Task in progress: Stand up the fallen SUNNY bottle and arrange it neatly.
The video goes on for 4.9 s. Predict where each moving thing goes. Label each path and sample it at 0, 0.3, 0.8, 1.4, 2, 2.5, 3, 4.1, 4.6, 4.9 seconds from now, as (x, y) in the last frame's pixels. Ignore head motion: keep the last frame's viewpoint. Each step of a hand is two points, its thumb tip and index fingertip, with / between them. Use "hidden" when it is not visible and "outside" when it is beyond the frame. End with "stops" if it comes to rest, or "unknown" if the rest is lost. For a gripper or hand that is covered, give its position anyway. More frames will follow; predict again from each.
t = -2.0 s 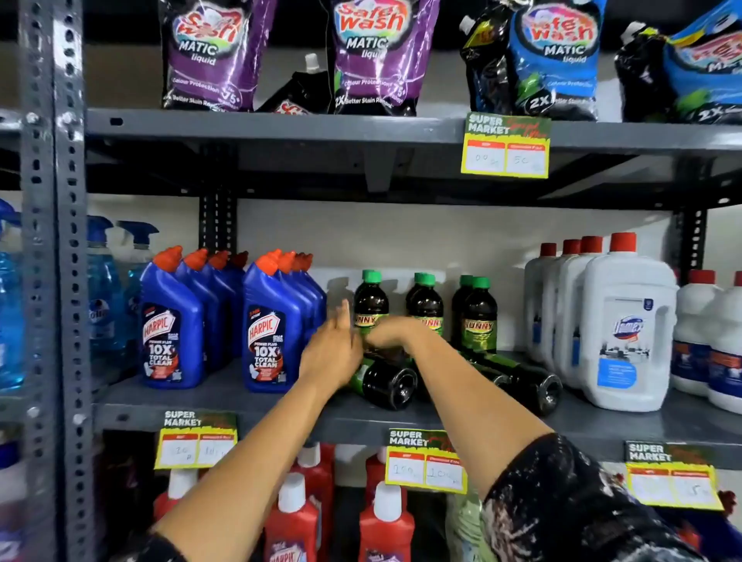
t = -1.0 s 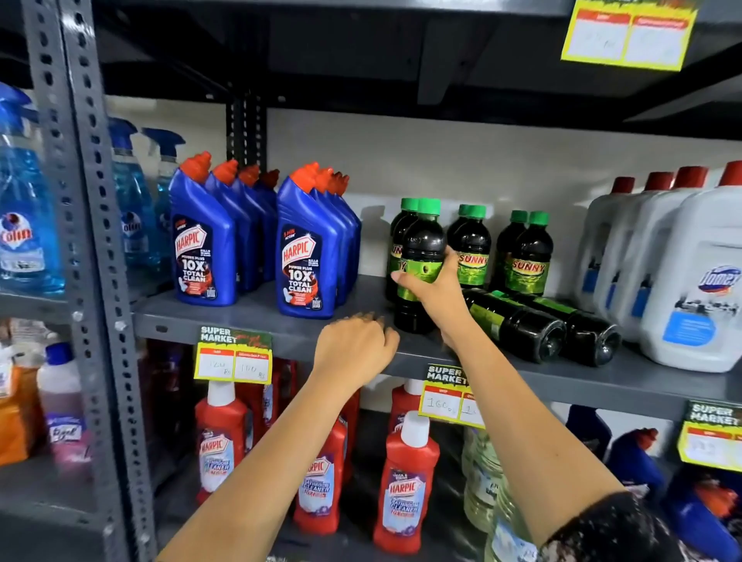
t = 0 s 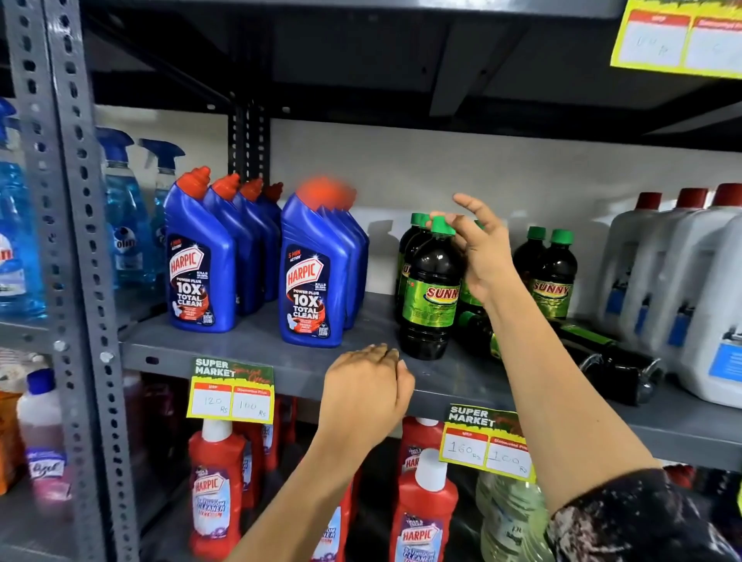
dark SUNNY bottle with green cap: (481, 334) (481, 334) (532, 349) (519, 303) (521, 305) (514, 302) stops
dark SUNNY bottle with green cap: (611, 362) (611, 362) (611, 362) (611, 362) (611, 362) (611, 362) (611, 362) (603, 314) stops
left hand: (399, 368)/(391, 376) (401, 368)/(392, 373) (397, 365)/(391, 377) (431, 369)/(419, 371) (431, 370)/(419, 367) (431, 366)/(418, 365) (430, 368)/(418, 366) (510, 379)/(471, 409) (541, 395)/(508, 395) (542, 394)/(510, 392)
right hand: (445, 221)/(451, 200) (464, 220)/(453, 214) (472, 343)/(484, 320) (500, 260)/(528, 232) (495, 225)/(536, 206) (525, 234)/(538, 214) (527, 232)/(542, 219) (567, 309)/(597, 287) (548, 348)/(591, 300) (555, 349)/(605, 295)

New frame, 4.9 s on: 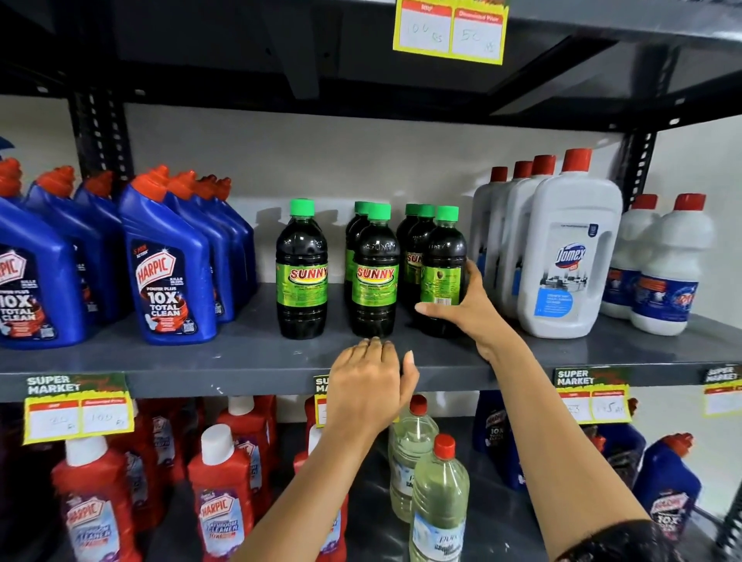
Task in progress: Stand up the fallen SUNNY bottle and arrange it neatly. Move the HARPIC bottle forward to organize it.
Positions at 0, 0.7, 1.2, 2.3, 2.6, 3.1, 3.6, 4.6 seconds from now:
left hand: (402, 353)/(382, 356) (402, 351)/(383, 355) (402, 350)/(381, 356) (104, 323)/(24, 284) (98, 320)/outside (90, 327)/outside (88, 323)/outside (336, 316)/(254, 282)
right hand: (417, 312)/(459, 259) (403, 319)/(468, 262) (419, 329)/(456, 293) (175, 351)/(214, 297) (155, 352)/(197, 303) (147, 353)/(194, 305) (170, 348)/(194, 304) (361, 331)/(411, 293)

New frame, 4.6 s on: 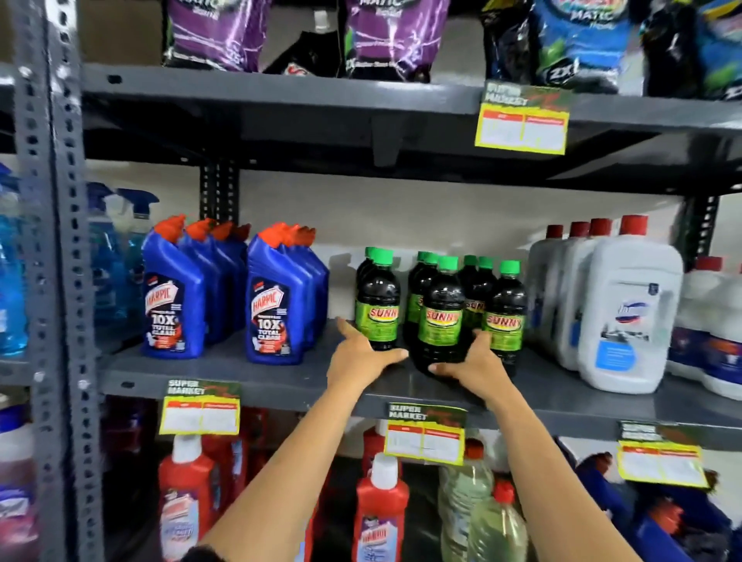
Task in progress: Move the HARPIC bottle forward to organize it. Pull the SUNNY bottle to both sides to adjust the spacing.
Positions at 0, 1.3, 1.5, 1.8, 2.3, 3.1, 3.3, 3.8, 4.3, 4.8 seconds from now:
left hand: (407, 352)/(336, 317) (397, 365)/(348, 336) (396, 365)/(351, 337) (395, 366)/(353, 341) (383, 351)/(354, 333) (458, 370)/(421, 346) stops
right hand: (428, 367)/(472, 337) (417, 369)/(455, 340) (418, 368)/(453, 343) (420, 367)/(452, 345) (453, 379)/(464, 377) (482, 373)/(508, 342) (484, 371)/(509, 342) (485, 373)/(509, 347) stops

